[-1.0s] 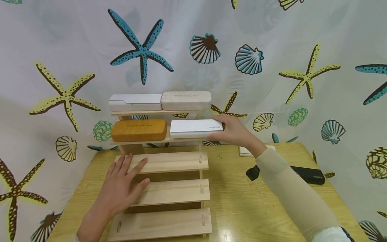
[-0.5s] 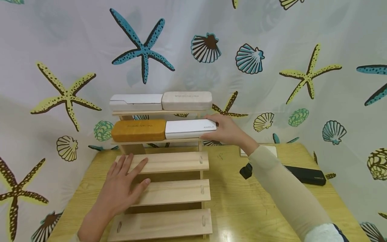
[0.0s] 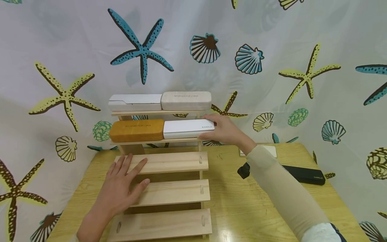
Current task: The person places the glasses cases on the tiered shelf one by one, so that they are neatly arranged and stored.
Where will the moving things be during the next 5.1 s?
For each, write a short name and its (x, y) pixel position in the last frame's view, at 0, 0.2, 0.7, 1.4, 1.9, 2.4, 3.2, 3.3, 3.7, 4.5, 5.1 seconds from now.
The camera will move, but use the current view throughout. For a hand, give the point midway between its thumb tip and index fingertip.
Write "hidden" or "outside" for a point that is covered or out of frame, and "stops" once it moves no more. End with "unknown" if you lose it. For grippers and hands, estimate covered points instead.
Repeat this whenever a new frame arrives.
black glasses case: (302, 175) (302, 175) (302, 175) (302, 175) (302, 175) (302, 175) (303, 174) (302, 174) (302, 174) (302, 174) (294, 173)
right hand: (189, 126) (188, 127) (188, 127) (198, 128) (239, 134) (270, 149) (286, 163) (287, 164) (288, 165) (289, 171) (282, 170)

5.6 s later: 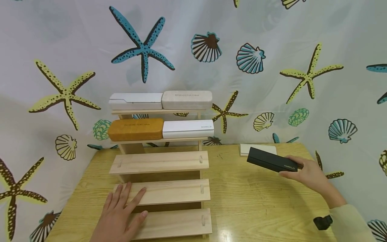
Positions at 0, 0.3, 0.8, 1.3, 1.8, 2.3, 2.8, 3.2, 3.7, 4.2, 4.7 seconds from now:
black glasses case: (272, 161) (254, 158) (217, 161) (181, 158) (159, 160) (147, 162) (138, 161) stops
right hand: (263, 159) (248, 157) (216, 158) (186, 155) (164, 156) (155, 156) (147, 156) (147, 156) (149, 154) (179, 157) (225, 144)

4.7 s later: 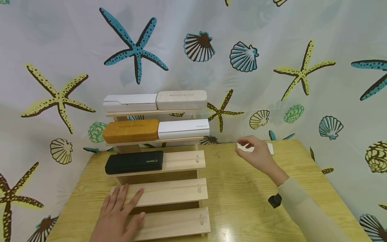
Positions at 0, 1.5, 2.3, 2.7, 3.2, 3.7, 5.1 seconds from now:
cream glasses case with curved flap: (254, 149) (254, 148) (254, 152) (254, 153) (254, 153) (248, 151) (215, 156)
right hand: (222, 143) (247, 146) (247, 152) (245, 154) (246, 153) (243, 150) (216, 152)

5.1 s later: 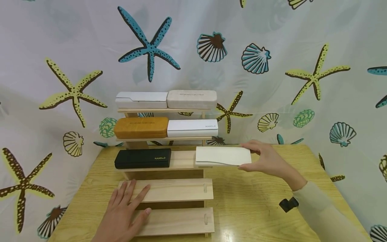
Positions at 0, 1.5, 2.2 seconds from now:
cream glasses case with curved flap: (223, 157) (198, 155) (195, 156)
right hand: (224, 153) (202, 151) (198, 151)

